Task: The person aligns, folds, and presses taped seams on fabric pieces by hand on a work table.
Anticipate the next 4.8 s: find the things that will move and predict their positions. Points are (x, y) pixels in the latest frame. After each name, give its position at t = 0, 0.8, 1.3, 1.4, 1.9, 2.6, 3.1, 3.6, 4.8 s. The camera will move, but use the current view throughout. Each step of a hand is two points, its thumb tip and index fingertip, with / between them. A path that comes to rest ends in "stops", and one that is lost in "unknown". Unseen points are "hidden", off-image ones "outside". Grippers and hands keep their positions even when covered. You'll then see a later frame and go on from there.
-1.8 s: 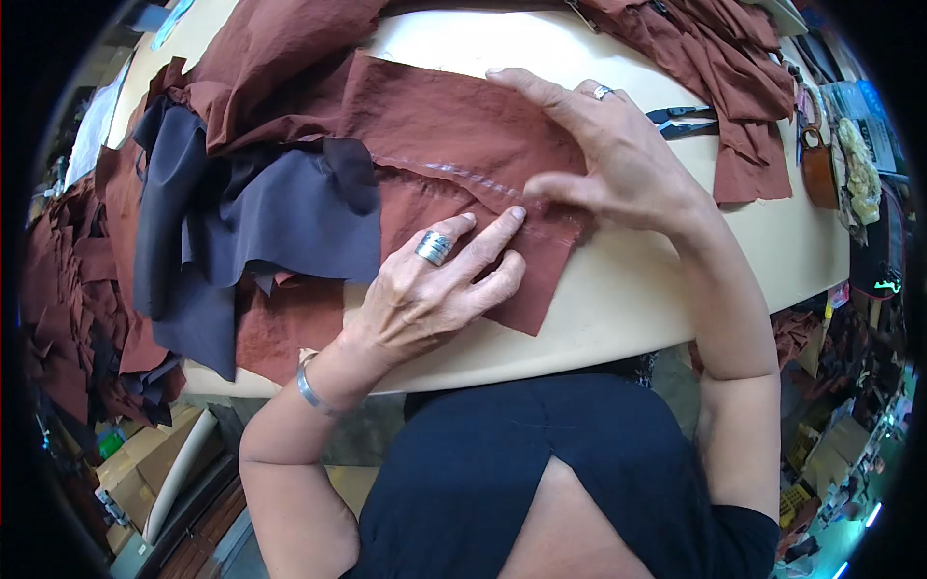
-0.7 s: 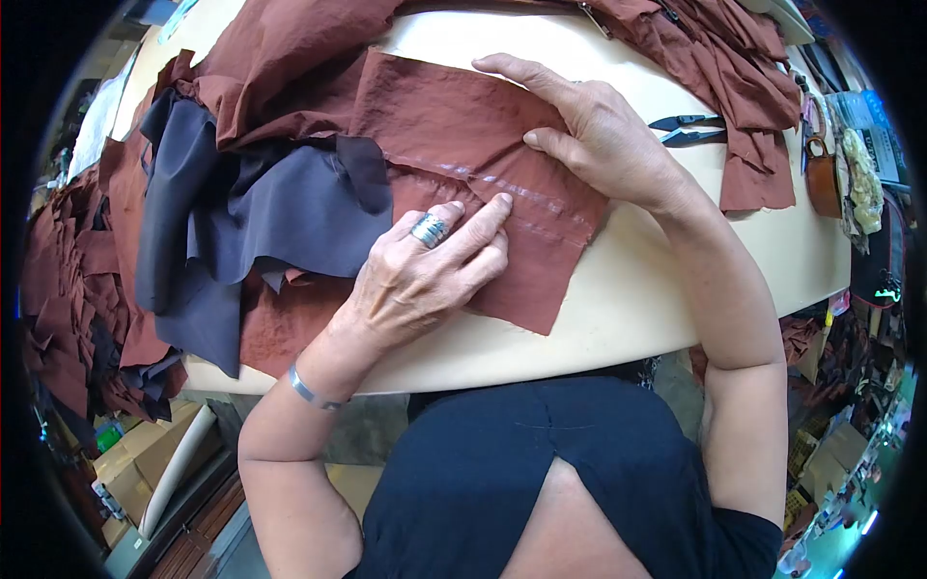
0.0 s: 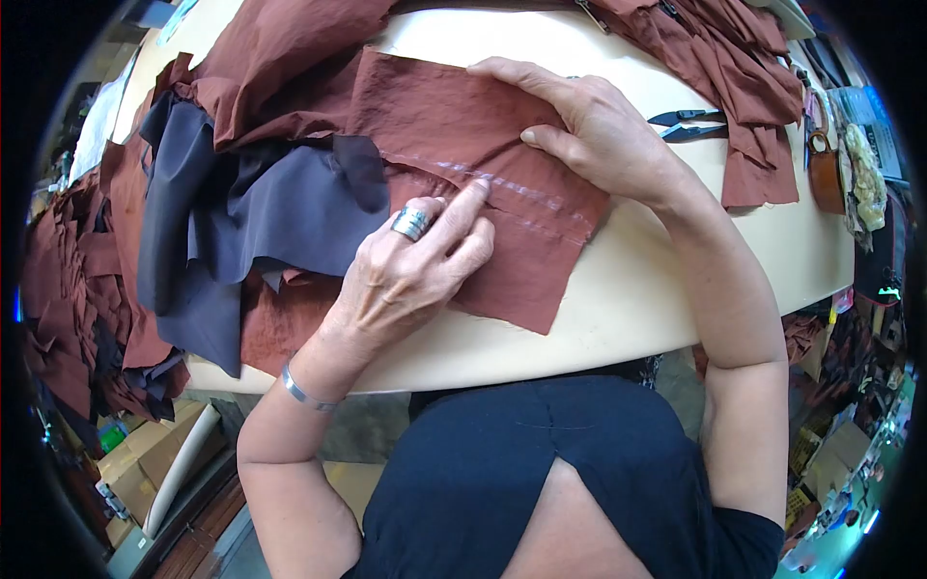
left hand: (454, 248)/(476, 228) (465, 257)/(487, 244) (462, 266)/(497, 242) (463, 268)/(494, 244) (440, 249)/(458, 224) (443, 256)/(474, 231) (434, 243)/(455, 216) (442, 251)/(469, 231) (420, 234)/(443, 202)
right hand: (528, 121)/(478, 63) (526, 125)/(469, 62) (535, 194)/(476, 84) (558, 207)/(489, 103) (511, 132)/(443, 58) (508, 122)/(443, 50) (492, 110)/(435, 42) (493, 145)/(434, 45) (474, 116)/(408, 38)

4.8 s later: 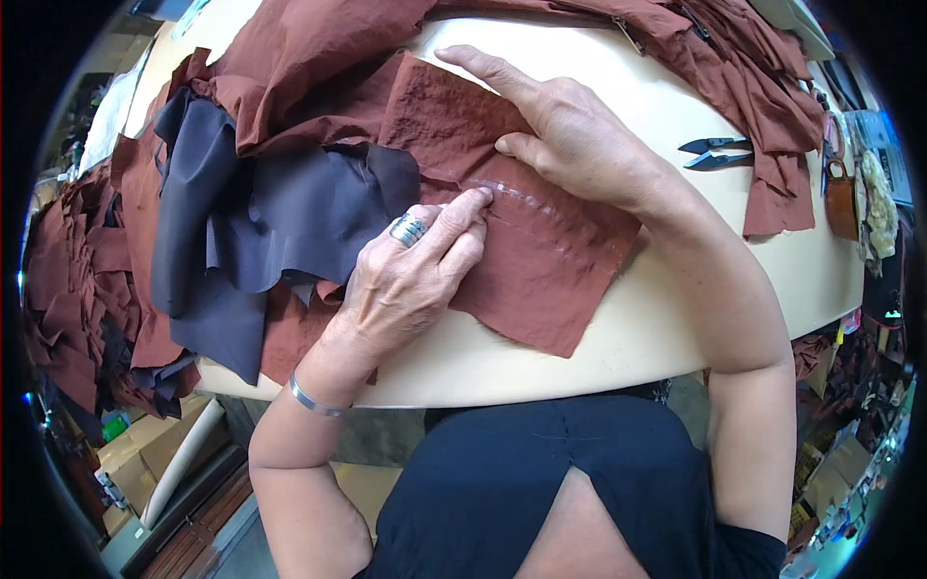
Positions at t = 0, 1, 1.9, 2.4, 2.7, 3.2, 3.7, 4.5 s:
left hand: (453, 254)/(477, 223) (466, 265)/(485, 245) (450, 261)/(460, 235) (457, 263)/(464, 248) (457, 268)/(470, 255) (464, 266)/(485, 251) (459, 262)/(480, 239) (435, 249)/(453, 216)
right hand: (511, 136)/(448, 51) (565, 232)/(487, 108) (505, 129)/(441, 46) (504, 136)/(441, 55) (502, 134)/(443, 57) (503, 136)/(445, 54) (515, 189)/(445, 64) (482, 137)/(419, 47)

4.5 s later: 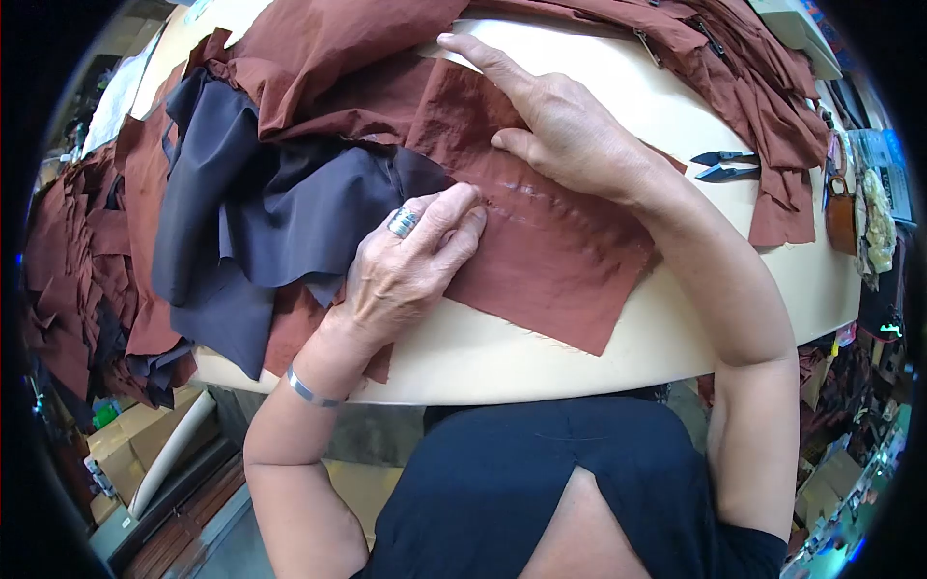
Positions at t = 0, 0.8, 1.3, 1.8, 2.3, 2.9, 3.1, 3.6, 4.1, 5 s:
left hand: (453, 245)/(474, 213) (460, 260)/(490, 237) (458, 256)/(495, 230) (457, 260)/(486, 233) (437, 249)/(459, 212) (440, 245)/(451, 219) (450, 252)/(464, 232) (424, 241)/(437, 215) (391, 149)/(380, 138) (404, 251)/(388, 195)
right hand: (504, 137)/(450, 43) (500, 129)/(455, 32) (502, 131)/(455, 35) (535, 197)/(466, 77) (476, 126)/(425, 33) (482, 129)/(423, 42) (478, 123)/(427, 35) (502, 194)/(434, 147) (483, 224)/(442, 198) (487, 219)/(448, 204)

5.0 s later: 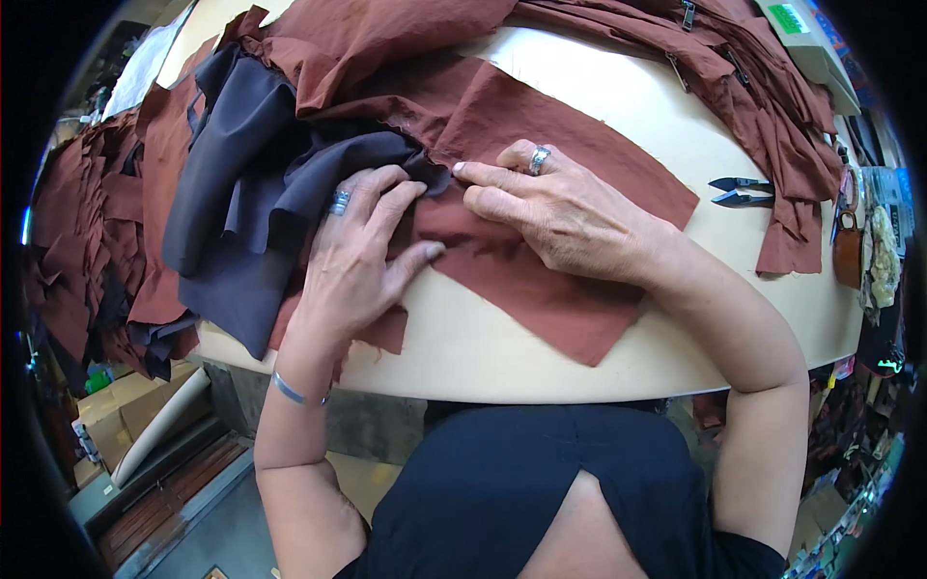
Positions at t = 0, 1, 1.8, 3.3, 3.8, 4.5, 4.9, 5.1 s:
rust-brown garment panel with navy lining: (410, 156) (402, 157) (402, 161) (413, 172) (416, 192) (427, 196) (438, 187) (416, 199)
left hand: (426, 244)/(417, 187) (378, 210)/(379, 200) (386, 129)/(395, 116) (440, 259)/(471, 224) (474, 233)/(492, 214) (529, 269)/(516, 245) (537, 294)/(529, 273) (537, 276)/(524, 271)

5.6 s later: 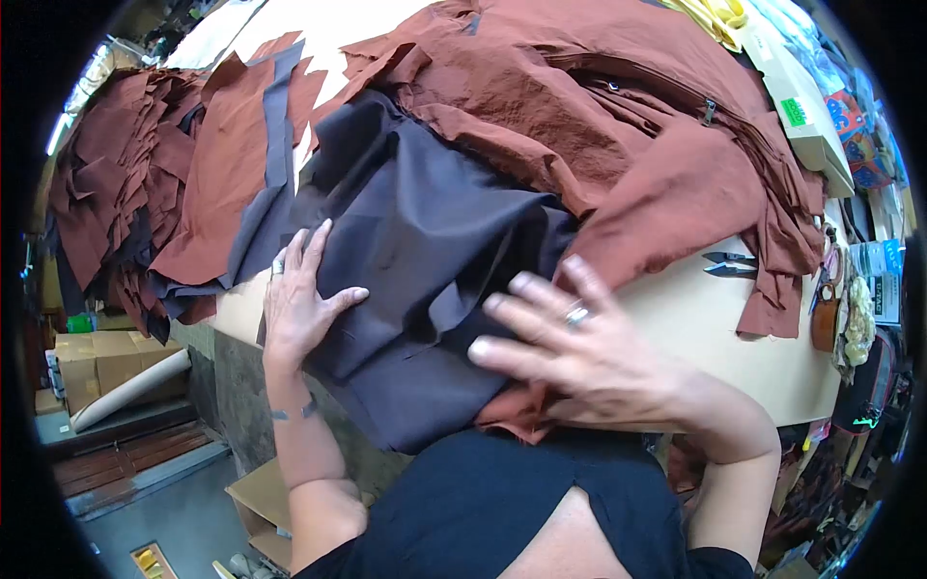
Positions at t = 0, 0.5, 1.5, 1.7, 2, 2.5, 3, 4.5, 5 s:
rust-brown garment panel with navy lining: (492, 239) (543, 100) (530, 64) (532, 31) (451, 118) (497, 167) (269, 150) (241, 200) (241, 200)
rust-brown garment panel with navy lining: (623, 43) (623, 43) (623, 43) (623, 43) (623, 43) (623, 43) (623, 43) (718, 102) (763, 131)
left hand: (353, 296)/(320, 222) (175, 53)/(202, 17) outside (307, 66)/(350, 32) (446, 246)/(429, 168) (414, 189)/(435, 87) (197, 123)/(189, 101) (515, 75)/(533, 49) outside
right hand: (552, 398)/(479, 351) (694, 61)/(686, 9) unknown

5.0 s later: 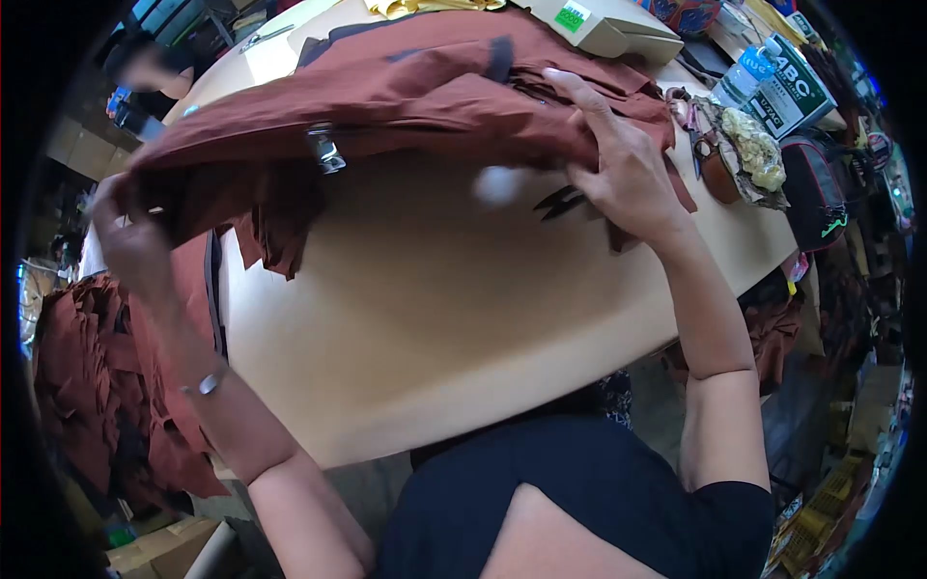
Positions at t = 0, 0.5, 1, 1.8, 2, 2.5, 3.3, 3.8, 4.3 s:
rust-brown garment panel with navy lining: (391, 109) (377, 210) (384, 210) (226, 343) (326, 248) (356, 233) (388, 215) (359, 239) (341, 281)
left hand: (131, 181)/(124, 174) (342, 247)/(331, 219) (350, 265)/(353, 248) (285, 147)/(292, 102) (419, 152)/(428, 118) (353, 283)/(351, 254) (335, 281)/(334, 251) (341, 280)/(350, 256) (340, 307)/(336, 314)
right hand: (572, 166)/(553, 74) (515, 217)/(492, 148) (566, 171)/(541, 94) (387, 359)/(325, 269) (540, 280)/(531, 216) (507, 263)/(478, 198) (510, 280)/(467, 264) (518, 305)/(468, 293) (406, 187)/(358, 156)

